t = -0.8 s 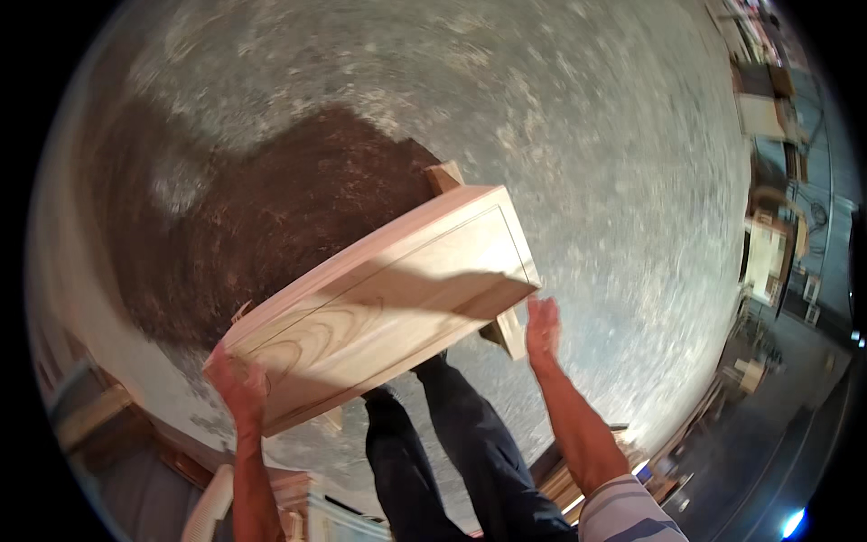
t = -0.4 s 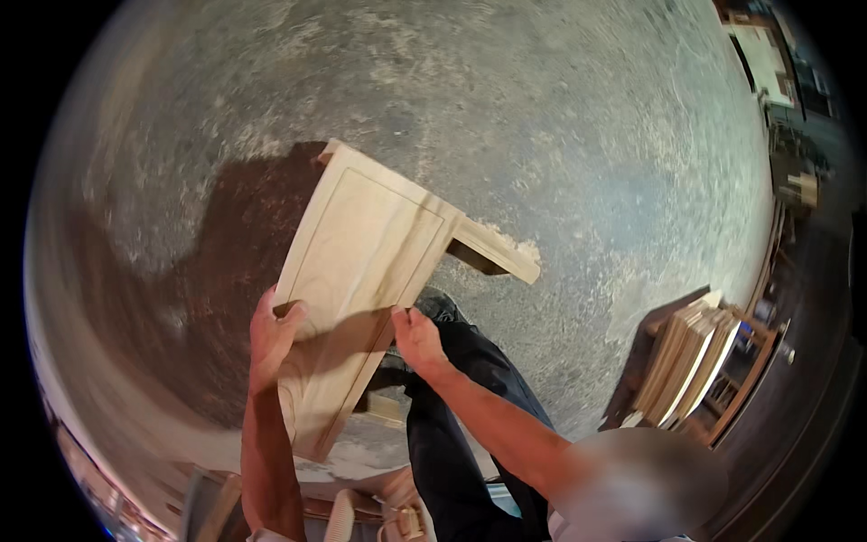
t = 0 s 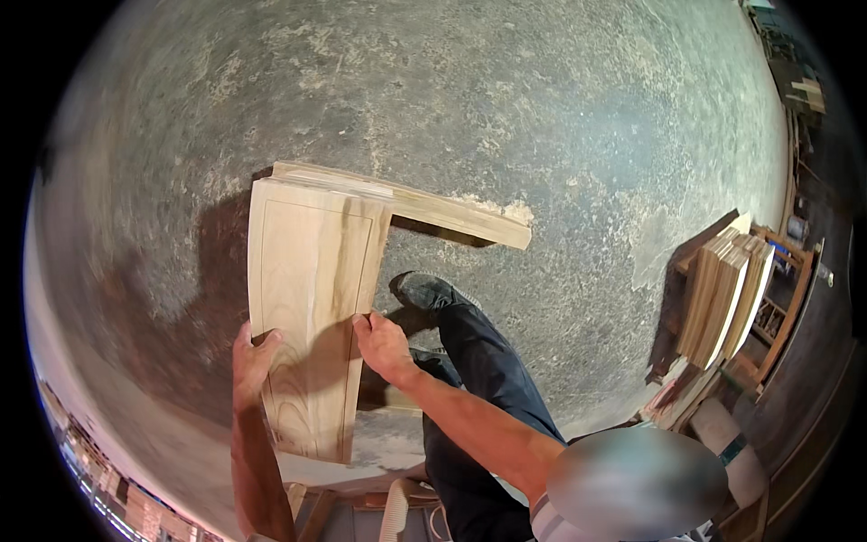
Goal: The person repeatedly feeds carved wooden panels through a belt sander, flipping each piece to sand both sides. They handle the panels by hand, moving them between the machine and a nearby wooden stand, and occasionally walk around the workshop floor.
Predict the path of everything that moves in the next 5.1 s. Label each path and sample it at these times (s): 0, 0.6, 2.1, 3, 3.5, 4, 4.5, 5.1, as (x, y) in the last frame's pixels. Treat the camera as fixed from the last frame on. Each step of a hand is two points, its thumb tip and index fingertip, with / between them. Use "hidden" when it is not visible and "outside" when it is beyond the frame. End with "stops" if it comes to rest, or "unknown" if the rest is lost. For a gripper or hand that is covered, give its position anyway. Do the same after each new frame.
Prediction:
carved wooden panel: (314, 312) (314, 306) (287, 318) (287, 318) hidden hidden hidden hidden
left hand: (277, 335)/(268, 321) (313, 455)/(311, 466) (346, 441)/(360, 426) (525, 368)/(514, 339) outside unknown
right hand: (358, 318)/(369, 325) (375, 216)/(383, 185) (619, 363)/(613, 357) (705, 224)/(697, 223) (702, 74)/(692, 80) outside unknown

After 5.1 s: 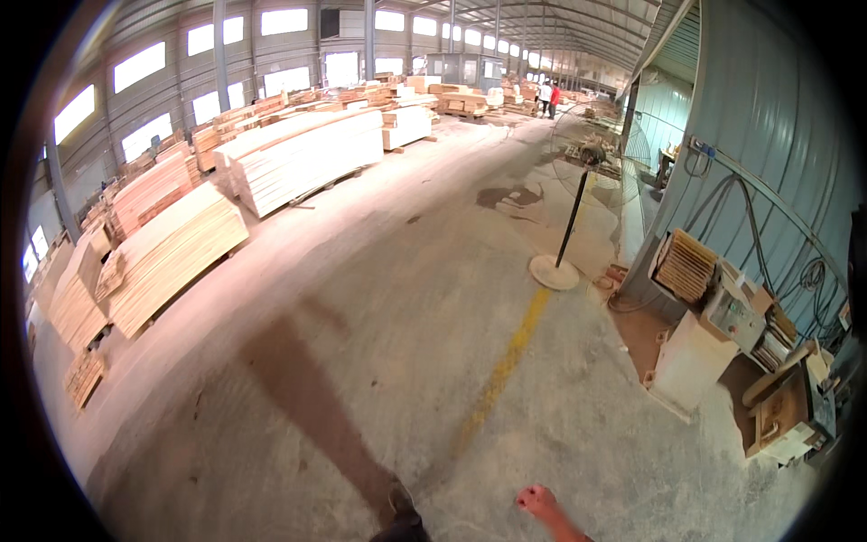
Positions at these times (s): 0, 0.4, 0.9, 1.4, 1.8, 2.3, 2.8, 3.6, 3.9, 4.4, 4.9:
left hand: outside (337, 394)/(338, 401) (345, 308)/(346, 314) (386, 220)/(386, 225) (391, 203)/(391, 208) (411, 184)/(410, 187) (423, 158)/(422, 162) (442, 132)/(442, 135) (438, 140)/(438, 141) (447, 122)/(447, 124) (448, 124)/(447, 126)
right hand: (524, 490)/(524, 496) (512, 461)/(507, 471) (470, 285)/(469, 292) (485, 279)/(482, 283) (471, 217)/(471, 221) (485, 197)/(487, 199) (480, 169)/(480, 170) (482, 163)/(483, 164) (485, 135)/(485, 137) (483, 136)/(482, 137) (485, 125)/(484, 126)

